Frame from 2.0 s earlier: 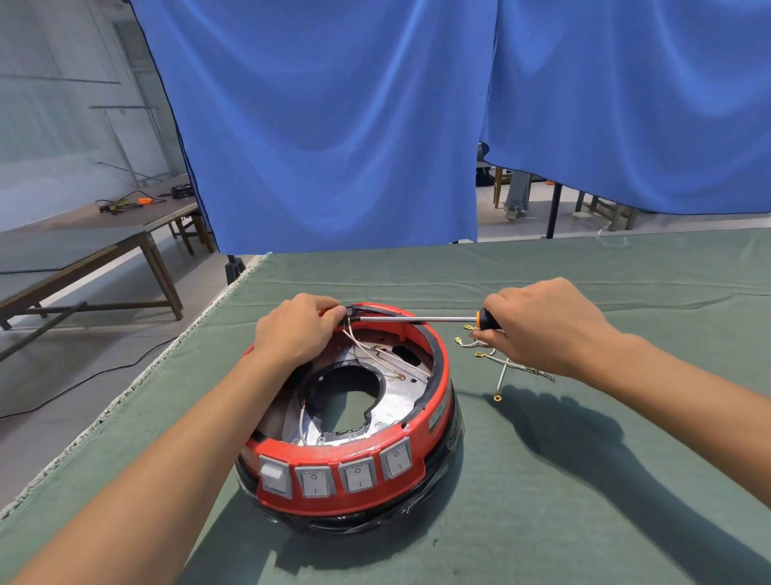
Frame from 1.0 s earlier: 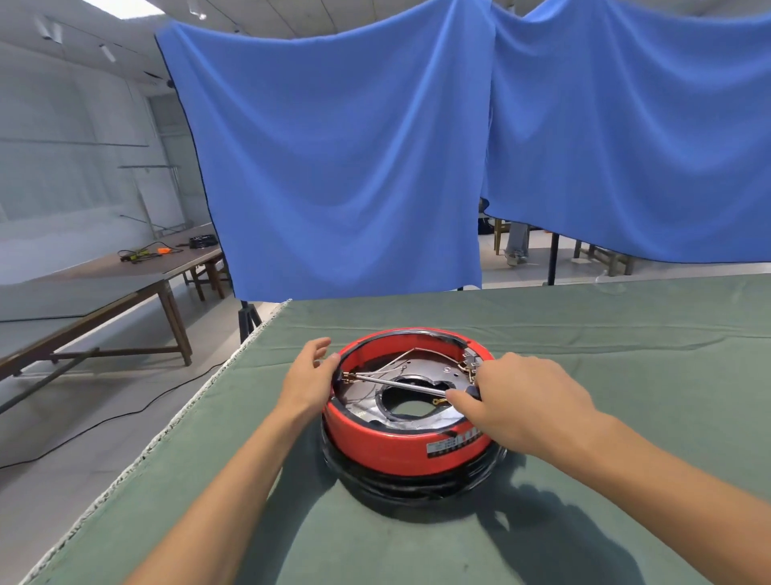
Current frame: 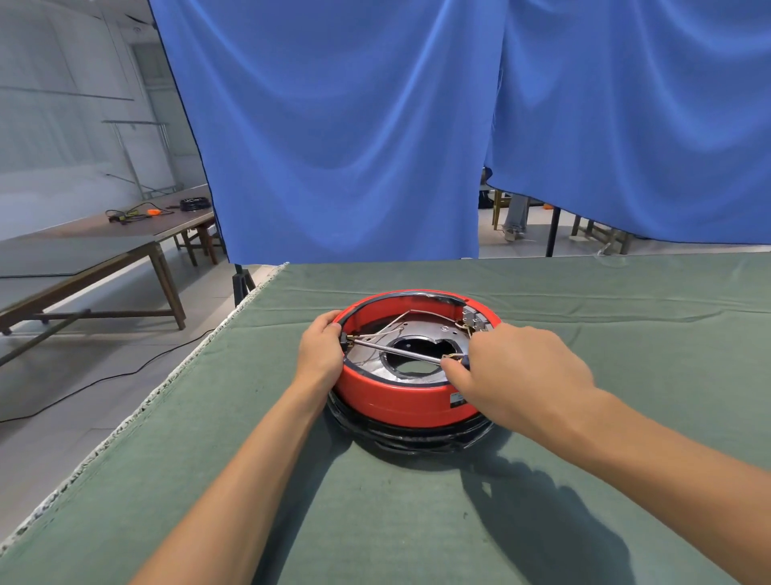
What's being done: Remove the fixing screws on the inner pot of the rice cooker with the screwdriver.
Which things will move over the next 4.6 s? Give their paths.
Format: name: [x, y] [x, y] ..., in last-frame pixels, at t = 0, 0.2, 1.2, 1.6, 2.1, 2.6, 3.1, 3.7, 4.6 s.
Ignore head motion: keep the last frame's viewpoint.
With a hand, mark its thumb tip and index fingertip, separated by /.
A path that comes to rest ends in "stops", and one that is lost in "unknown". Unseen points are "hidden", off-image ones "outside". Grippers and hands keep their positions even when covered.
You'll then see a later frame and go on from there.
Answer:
screwdriver with black and orange handle: [446, 362] [443, 370] [454, 358] [448, 364] [455, 358] [456, 355] [420, 374] [460, 373] [459, 336]
left hand: [335, 326]/[353, 313] [333, 326]/[352, 312] [335, 314]/[340, 318] [330, 318]/[342, 313] [328, 319]/[338, 314] [328, 319]/[340, 315] [330, 324]/[337, 323] stops
right hand: [444, 346]/[488, 372] [445, 355]/[480, 386] [453, 345]/[505, 369] [447, 347]/[489, 374] [452, 341]/[496, 363] [454, 340]/[502, 363] [429, 373]/[434, 386] [460, 357]/[509, 388] [452, 318]/[508, 325]

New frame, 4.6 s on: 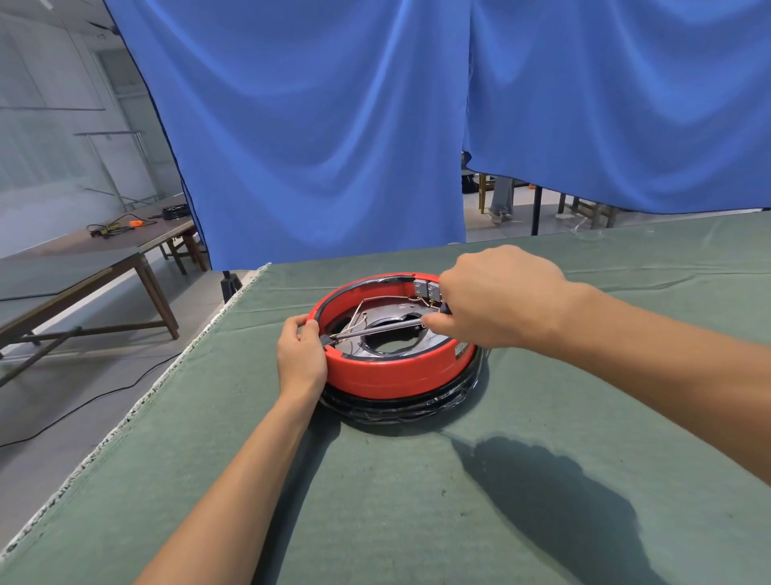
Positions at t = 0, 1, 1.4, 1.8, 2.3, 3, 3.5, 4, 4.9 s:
red and black rice cooker body: [395, 349] [388, 342] [387, 343] [391, 348] [397, 347] [401, 348] [406, 357] [414, 389] [399, 362]
screwdriver with black and orange handle: [426, 321] [403, 349] [403, 347] [423, 338] [454, 316] [443, 288] [447, 296] [475, 286] [453, 276]
white wire with ring terminals: [355, 324] [355, 324] [355, 324] [355, 324] [355, 324] [372, 319] [391, 305] [426, 281] hidden
left hand: [307, 322]/[318, 320] [309, 323]/[318, 318] [310, 321]/[316, 317] [308, 321]/[317, 318] [309, 322]/[304, 316] [364, 324]/[355, 320] [370, 311]/[366, 310] [406, 274]/[409, 280] [331, 320]/[320, 316]
right hand: [419, 304]/[472, 306] [384, 341]/[380, 338] [389, 337]/[390, 340] [419, 320]/[443, 333] [444, 303]/[495, 315] [457, 317]/[476, 316] [463, 326]/[480, 321] [461, 325]/[492, 313] [438, 284]/[458, 299]

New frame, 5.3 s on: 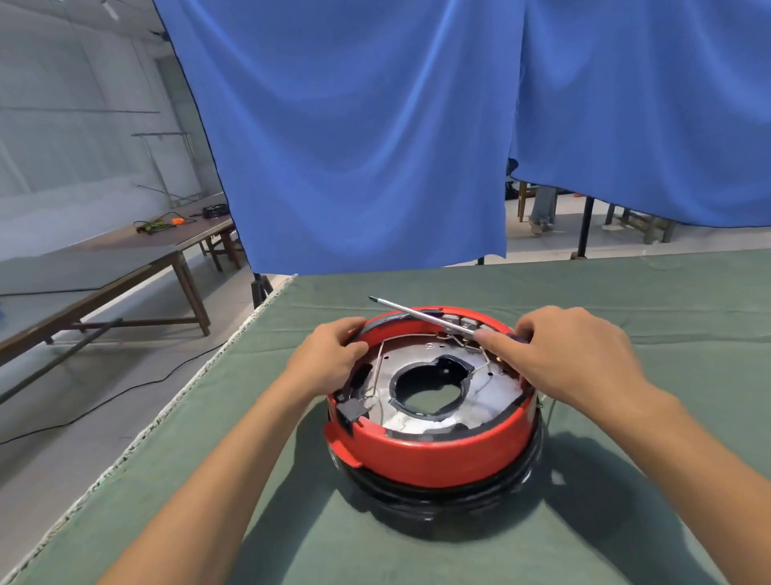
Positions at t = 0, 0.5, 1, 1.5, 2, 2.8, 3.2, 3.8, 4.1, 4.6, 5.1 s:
red and black rice cooker body: [434, 413] [446, 441] [444, 439] [447, 432] [439, 424] [436, 421] [434, 417] [420, 402] [413, 396] stops
screwdriver with black and orange handle: [479, 335] [487, 328] [487, 327] [499, 332] [518, 413] [497, 417] [501, 431] [492, 470] [494, 463] [497, 446] [504, 424]
left hand: [364, 345]/[372, 325] [393, 344]/[405, 325] [360, 333]/[364, 350] [360, 342]/[367, 349] [364, 343]/[371, 340] [359, 346]/[369, 339] [354, 344]/[367, 338] [326, 366]/[340, 348] [319, 377]/[328, 350] [315, 378]/[322, 353] [329, 353]/[328, 353]
right hand: [473, 323]/[524, 359] [468, 327]/[526, 350] [466, 324]/[519, 348] [477, 327]/[529, 353] [502, 395]/[568, 405] [483, 399]/[536, 417] [478, 406]/[545, 434] [471, 433]/[527, 473] [478, 431]/[517, 457] [479, 420]/[506, 434] [481, 410]/[567, 428]

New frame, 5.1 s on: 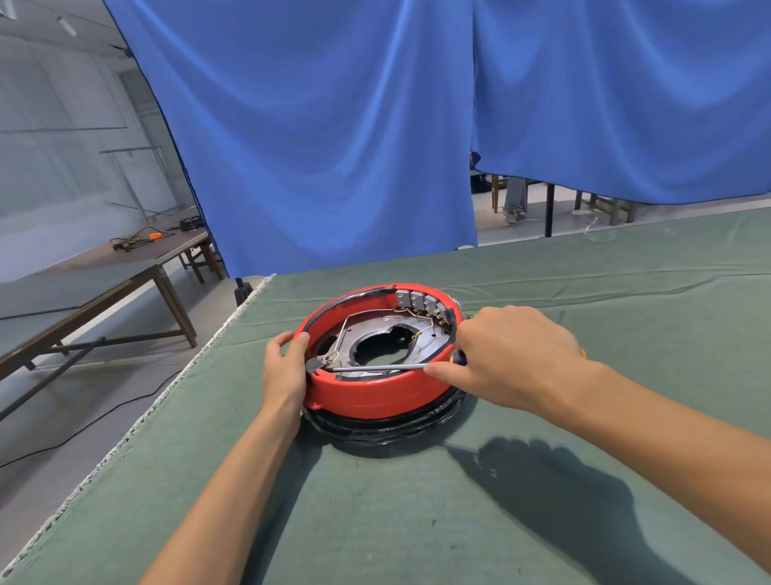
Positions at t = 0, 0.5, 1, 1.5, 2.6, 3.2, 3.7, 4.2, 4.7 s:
screwdriver with black and orange handle: [441, 364] [441, 363] [434, 381] [437, 378] [455, 367] [446, 366] [446, 370] [430, 383] [447, 367]
left hand: [303, 332]/[303, 333] [299, 338]/[302, 315] [299, 339]/[300, 318] [298, 339]/[299, 318] [307, 338]/[312, 317] [305, 339]/[309, 319] stops
right hand: [423, 356]/[487, 361] [422, 355]/[490, 358] [416, 359]/[447, 370] [422, 357]/[447, 371] [439, 358]/[505, 364] [430, 355]/[497, 364] [423, 353]/[471, 364] [431, 366]/[421, 371] [428, 356]/[486, 364]

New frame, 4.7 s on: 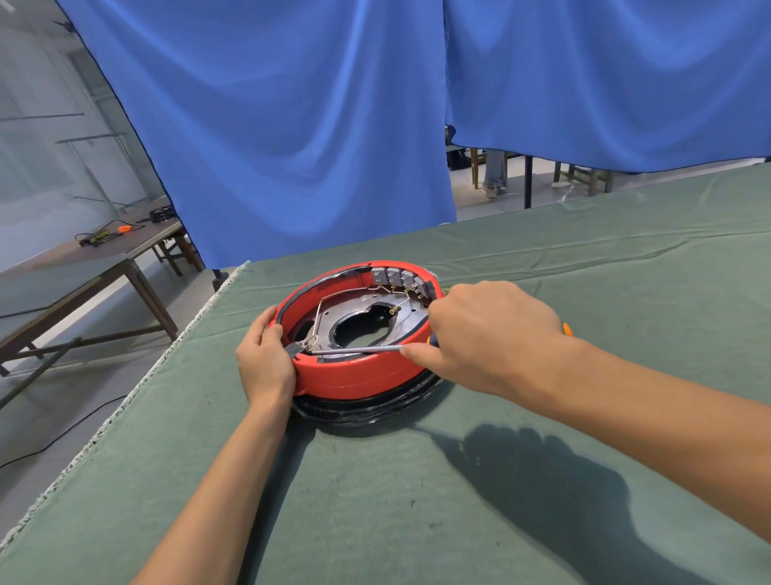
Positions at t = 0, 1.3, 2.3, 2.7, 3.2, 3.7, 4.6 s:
red and black rice cooker body: [361, 343] [367, 345] [370, 344] [369, 346] [369, 344] [387, 348] [389, 351]
screwdriver with black and orange handle: [419, 345] [405, 345] [426, 338] [425, 334] [420, 340] [430, 353] [443, 350]
left hand: [272, 328]/[276, 305] [275, 329]/[280, 307] [278, 327]/[283, 304] [278, 327]/[283, 301] [277, 326]/[283, 300] [298, 323]/[303, 302] [296, 321]/[300, 295]
right hand: [399, 335]/[458, 340] [384, 335]/[442, 332] [411, 330]/[477, 331] [412, 325]/[475, 324] [408, 330]/[471, 333] [413, 338]/[475, 344] [426, 337]/[495, 348]

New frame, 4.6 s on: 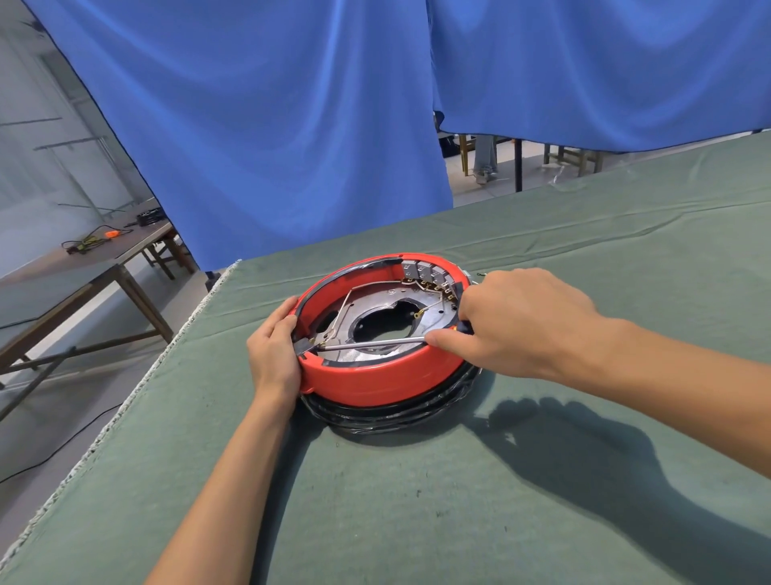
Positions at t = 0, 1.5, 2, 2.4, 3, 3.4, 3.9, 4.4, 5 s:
screwdriver with black and orange handle: [441, 338] [416, 365] [442, 345] [438, 349] [434, 352] [435, 346] [448, 346] [464, 345] [455, 346]
right hand: [424, 326]/[494, 333] [418, 352]/[403, 336] [421, 331]/[490, 339] [414, 331]/[470, 343] [424, 335]/[447, 348] [411, 329]/[468, 330] [432, 334]/[508, 333] [445, 330]/[524, 341] [433, 328]/[508, 339]

